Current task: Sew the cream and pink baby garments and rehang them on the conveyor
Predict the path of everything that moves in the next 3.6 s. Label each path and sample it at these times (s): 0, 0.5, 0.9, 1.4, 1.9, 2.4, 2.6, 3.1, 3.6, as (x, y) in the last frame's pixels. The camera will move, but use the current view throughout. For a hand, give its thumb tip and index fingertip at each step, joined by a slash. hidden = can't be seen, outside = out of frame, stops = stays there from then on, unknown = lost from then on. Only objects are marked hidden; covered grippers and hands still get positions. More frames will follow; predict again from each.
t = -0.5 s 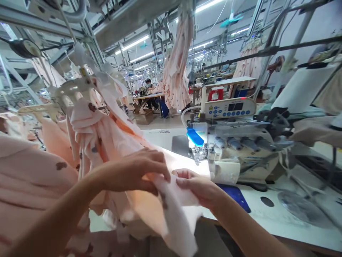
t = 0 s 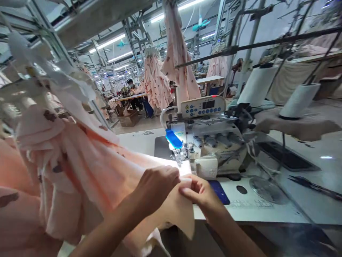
pink bear-print garment piece: (118, 178) (131, 162) (128, 166) (133, 162) (133, 172) (131, 175) (131, 177) (133, 167) (136, 165)
left hand: (174, 177)/(170, 181) (175, 161)/(172, 167) (170, 166)/(166, 172) (174, 161)/(172, 163) (175, 198)/(183, 193) (185, 219)/(192, 209) (188, 221)/(192, 212) (182, 196)/(189, 186) (174, 193)/(182, 175)
right hand: (179, 187)/(177, 185) (186, 174)/(186, 180) (182, 183)/(181, 181) (185, 176)/(185, 167) (180, 199)/(179, 203) (194, 215)/(193, 233) (202, 212)/(191, 204) (201, 196)/(193, 197) (198, 188)/(190, 188)

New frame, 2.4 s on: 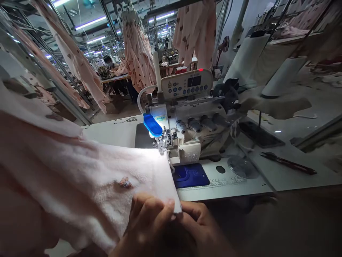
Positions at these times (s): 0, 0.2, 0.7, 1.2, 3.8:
pink bear-print garment piece: (96, 178) (96, 181) (98, 168) (102, 164) (54, 181)
left hand: (165, 213)/(171, 204) (168, 213)/(172, 205) (163, 189)/(170, 177) (155, 185)/(163, 166) outside
right hand: (174, 210)/(173, 227) (182, 205)/(171, 198) (182, 188)/(173, 189) (179, 179)/(171, 180) unknown

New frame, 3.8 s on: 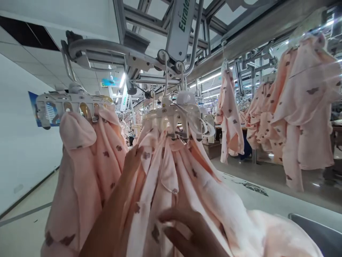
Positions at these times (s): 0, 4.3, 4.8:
right hand: (159, 224)/(157, 216) outside outside

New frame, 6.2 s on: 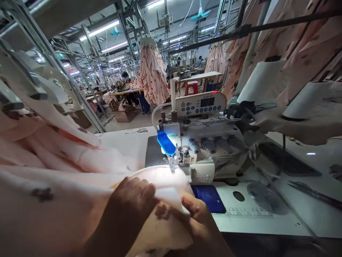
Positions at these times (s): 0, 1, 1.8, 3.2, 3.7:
pink bear-print garment piece: (80, 203) (95, 200) (99, 197) stops
left hand: (153, 192)/(155, 200) (159, 181)/(161, 188) (163, 177)/(161, 185) (176, 235)/(183, 227) (175, 219)/(180, 205)
right hand: (165, 210)/(161, 212) (181, 196)/(181, 210) (181, 198)/(171, 190) unknown

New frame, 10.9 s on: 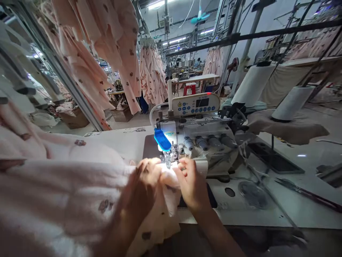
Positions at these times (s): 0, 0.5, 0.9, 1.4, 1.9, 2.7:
pink bear-print garment piece: (88, 196) (96, 187) (99, 190) (100, 191) (102, 197) (102, 200)
right hand: (177, 171)/(178, 164) (174, 178)/(176, 186) (173, 188)/(169, 182) (174, 194)/(176, 179) (175, 220)/(178, 232) (191, 221)/(181, 216)

